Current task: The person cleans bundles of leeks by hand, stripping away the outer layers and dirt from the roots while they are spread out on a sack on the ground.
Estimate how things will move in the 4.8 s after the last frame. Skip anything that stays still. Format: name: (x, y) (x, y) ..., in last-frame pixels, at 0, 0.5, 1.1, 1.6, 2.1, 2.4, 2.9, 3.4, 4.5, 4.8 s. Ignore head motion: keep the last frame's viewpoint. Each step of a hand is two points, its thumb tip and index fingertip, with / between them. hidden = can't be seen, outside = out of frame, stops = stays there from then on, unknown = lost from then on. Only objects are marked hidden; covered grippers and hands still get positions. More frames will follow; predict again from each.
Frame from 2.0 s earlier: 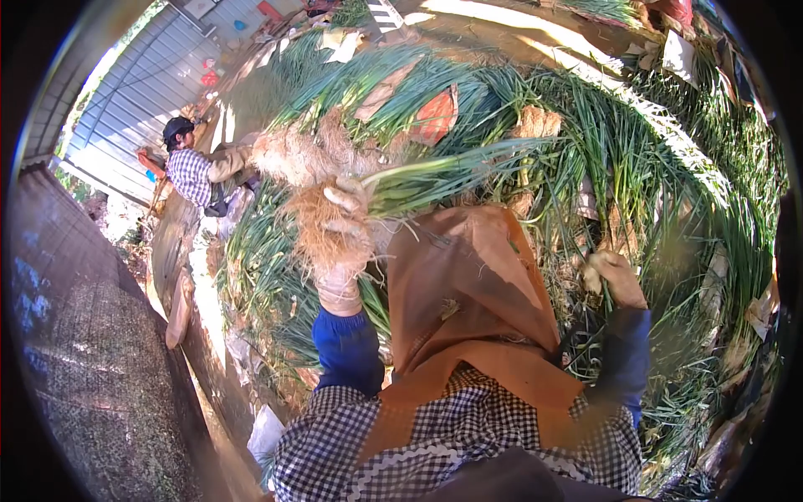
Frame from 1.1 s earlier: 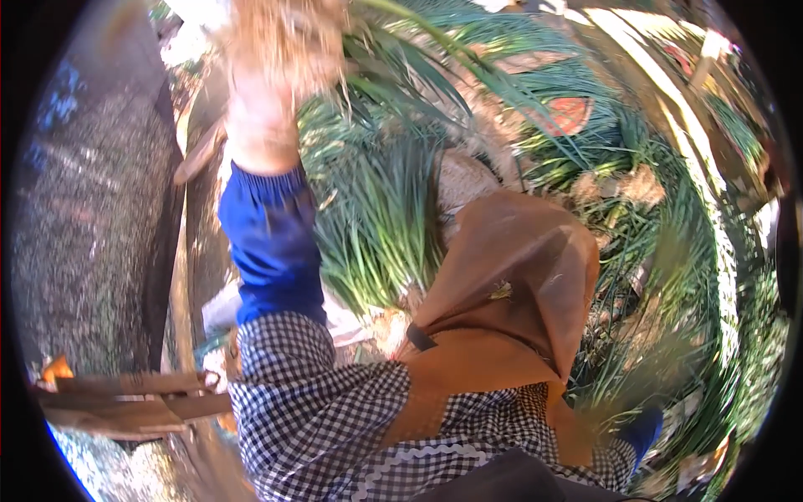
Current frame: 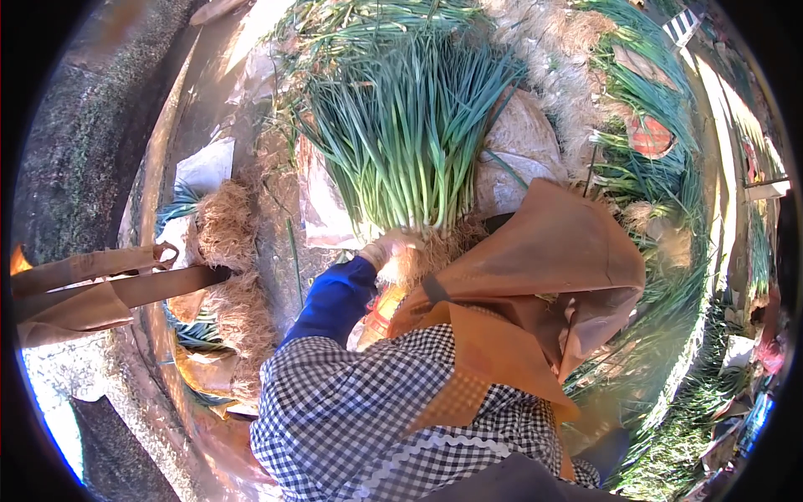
large bundle of cleaned leeks: (420, 144) (420, 144) (420, 144) (420, 144) (420, 144) (420, 144) (415, 161) (416, 158) (417, 134) (422, 135)
plain beige woven sack: (508, 157) (508, 157) (508, 157) (508, 157) (508, 157) (513, 156) (516, 140) (500, 150) (410, 112) (417, 113)
left hand: (420, 249)/(413, 238) (439, 211)/(425, 182) (443, 226)/(428, 199) (448, 222)/(433, 194) (352, 204)/(341, 190) (344, 221)/(338, 211) (479, 213)/(483, 201) (315, 205)/(292, 215) (420, 161)/(423, 167) (410, 156)/(417, 158)
right hand: (642, 394)/(643, 396) (633, 214)/(636, 200) (507, 252)/(506, 251) (465, 209)/(473, 210) (497, 191)/(501, 203) (483, 225)/(488, 226) (527, 189)/(535, 189) (556, 164)/(556, 160) (416, 182)/(420, 173) (419, 185)/(423, 178)

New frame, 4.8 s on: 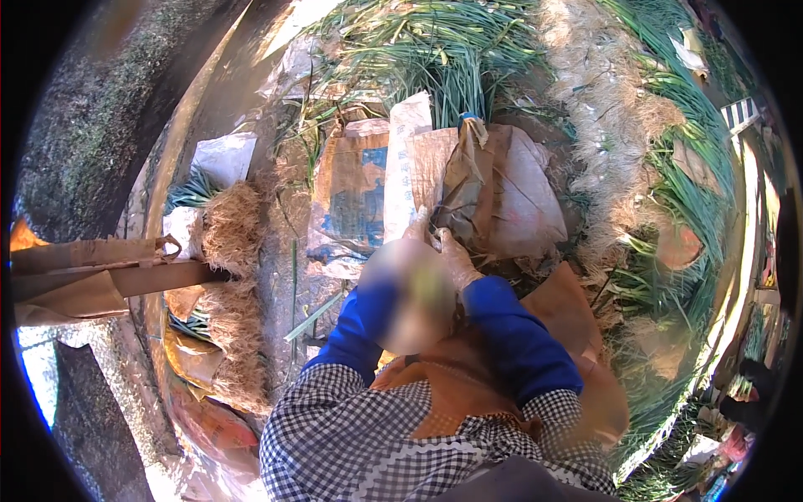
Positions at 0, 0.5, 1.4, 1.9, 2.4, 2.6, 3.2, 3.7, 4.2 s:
large bundle of cleaned leeks: (442, 188) (449, 208) (426, 185) (397, 211) (246, 350) (237, 426) (208, 420) (199, 334) (204, 312)
plain beige woven sack: (439, 176) (447, 191) (413, 201) (381, 224) (229, 394) (220, 461) (159, 421) (161, 325) (167, 303)
left hand: (424, 214)/(431, 215) (433, 236)/(434, 227) (416, 216)/(416, 220) (396, 213)/(391, 211) (237, 330)/(225, 317) (206, 394)/(189, 380) (158, 410)/(155, 409) (149, 326)/(147, 324) (172, 314)/(167, 310)
right hand: (426, 245)/(432, 235) (455, 250)/(464, 238) (438, 267)/(440, 241) (577, 244)/(565, 236) (654, 228)/(643, 221) (605, 209)/(592, 206) (577, 167)/(575, 167) (557, 183)/(567, 182) (238, 284)/(240, 267)

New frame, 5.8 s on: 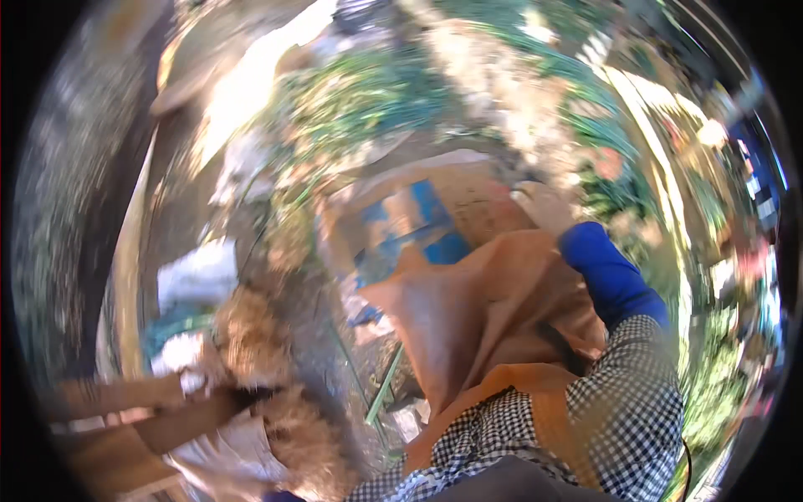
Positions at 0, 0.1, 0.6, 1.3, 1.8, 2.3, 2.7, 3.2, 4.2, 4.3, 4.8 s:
tan sack with blue block print: (420, 226) (420, 226) (420, 226) (420, 226) (420, 226) (420, 226) (420, 226) (420, 226) (420, 226) (420, 226) (447, 242)
large bunch of uncleaned leeks: hidden hidden (665, 223) (665, 223) (665, 223) (665, 223) (654, 212) (654, 200) hidden hidden hidden
left hand: (290, 387)/(275, 387) (294, 381)/(277, 381) (408, 295)/(413, 284) (468, 186)/(455, 176) (541, 217)/(536, 212) (604, 227)/(604, 223) (630, 223)/(630, 217) (655, 236)/(654, 222) (459, 298)/(448, 282) (448, 313)/(436, 290) (401, 323)/(402, 319)
right hand: (505, 222)/(501, 210) (596, 247)/(601, 232) (621, 285)/(620, 285) (632, 311)/(632, 310) (637, 295)/(638, 284) (644, 279)/(643, 281) (653, 252)/(650, 246) (650, 245)/(652, 239) (581, 239)/(573, 231) (548, 246)/(540, 235) (516, 253)/(520, 254)

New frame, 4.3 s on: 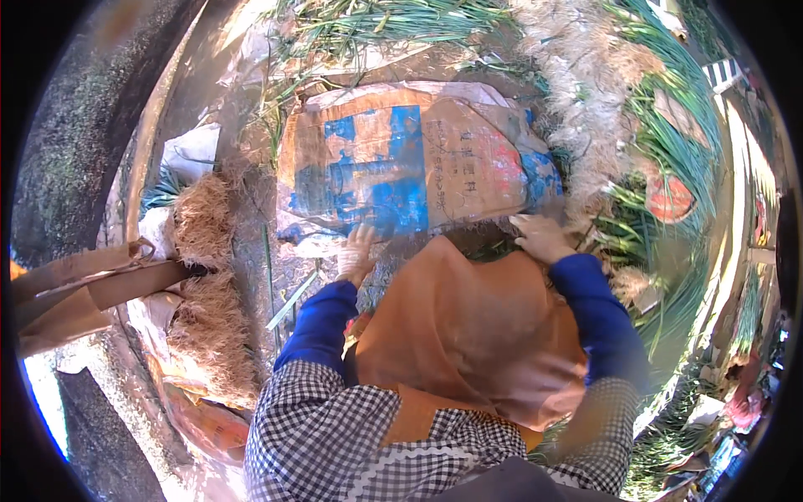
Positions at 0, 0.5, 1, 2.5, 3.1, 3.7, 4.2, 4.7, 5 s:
tan sack with blue block print: (408, 163) (400, 174) (393, 203) (373, 184) hidden hidden hidden hidden hidden
pale sack with round logo: (420, 90) (420, 90) (420, 90) outside (376, 179) (393, 181) (420, 135) (573, 302) (573, 302)
left hand: (374, 257)/(369, 228) (315, 250)/(320, 246) (317, 282)/(324, 276) (242, 3)/outside (308, 275)/(312, 273) (333, 279)/(340, 259) (344, 234)/(353, 212) (373, 268)/(378, 240) (464, 214)/(476, 213)
right hand: (518, 239)/(516, 220) (479, 227)/(484, 229) (476, 245)/(477, 248) (617, 2)/outside (496, 232)/(499, 231) (523, 258)/(522, 252) (520, 213)/(518, 205) (541, 276)/(540, 273) (565, 329)/(566, 326)

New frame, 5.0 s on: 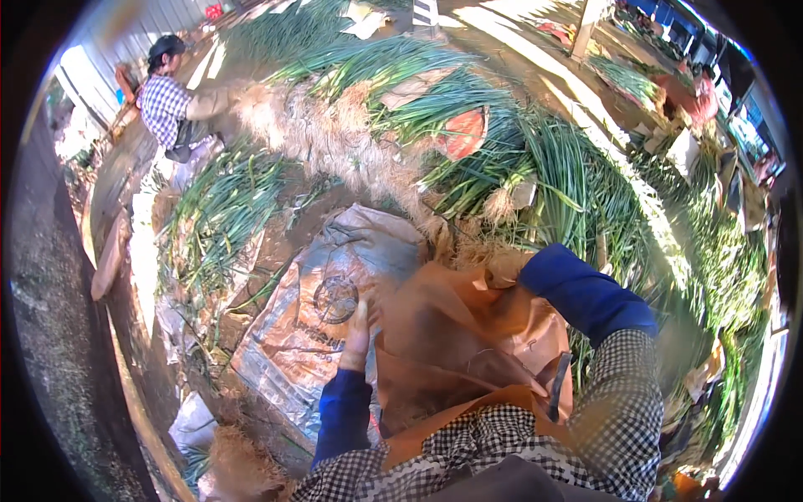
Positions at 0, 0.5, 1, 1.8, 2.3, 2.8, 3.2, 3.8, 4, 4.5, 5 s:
large bunch of uncleaned leeks: (558, 182) (558, 182) (581, 203) (651, 232) (651, 232) (651, 232) (651, 232) (651, 232) (651, 232) (610, 216) (612, 227)
small bunch of leeks: hidden hidden (564, 248) (547, 270) (549, 269) (550, 269) (544, 270) (564, 276) (556, 250) (514, 244) (531, 280)
left hand: (363, 304)/(374, 296) (411, 261)/(409, 244) (539, 292)/(537, 281) (532, 315)/(531, 317) (548, 327)/(542, 322) (531, 308)/(533, 310) (520, 317)/(526, 322) (542, 314)/(547, 320) (556, 297)/(562, 298) (543, 306)/(543, 307) (541, 328)/(542, 328)
right hand: (494, 286)/(496, 283) (531, 257)/(530, 255) (557, 270)/(559, 271) (577, 350)/(571, 353) (554, 285)/(549, 292) (590, 366)/(589, 370) (554, 293)/(543, 292) (566, 314)/(577, 309) (528, 375)/(527, 372) (572, 261)/(575, 262) (561, 323)/(561, 333)

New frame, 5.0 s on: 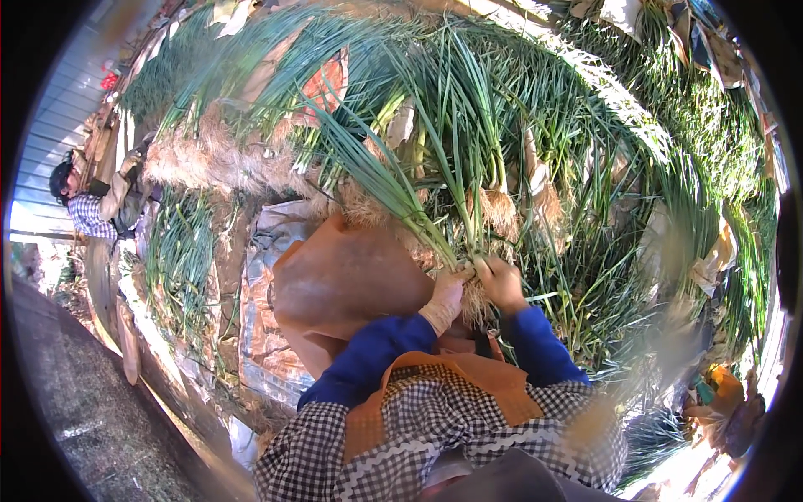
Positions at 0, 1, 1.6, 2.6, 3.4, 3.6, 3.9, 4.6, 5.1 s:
small bunch of leeks: (433, 220) (434, 228) (442, 226) (432, 220) (429, 211) (447, 202) (393, 197) (419, 209) (418, 211)
left hand: (465, 267)/(468, 266) (458, 272)/(466, 271) (464, 263)/(475, 263) (467, 268)/(467, 265) (469, 274)/(464, 275) (474, 272)/(474, 270) (447, 247)/(450, 243) (461, 273)/(469, 268) (452, 266)/(453, 254)
right hand: (483, 258)/(490, 267) (470, 223)/(457, 224) (496, 258)/(486, 265) (462, 265)/(461, 260) (547, 123)/(542, 118) (610, 225)/(613, 219) (504, 180)/(516, 180) (475, 203)/(482, 190) (525, 273)/(532, 278)

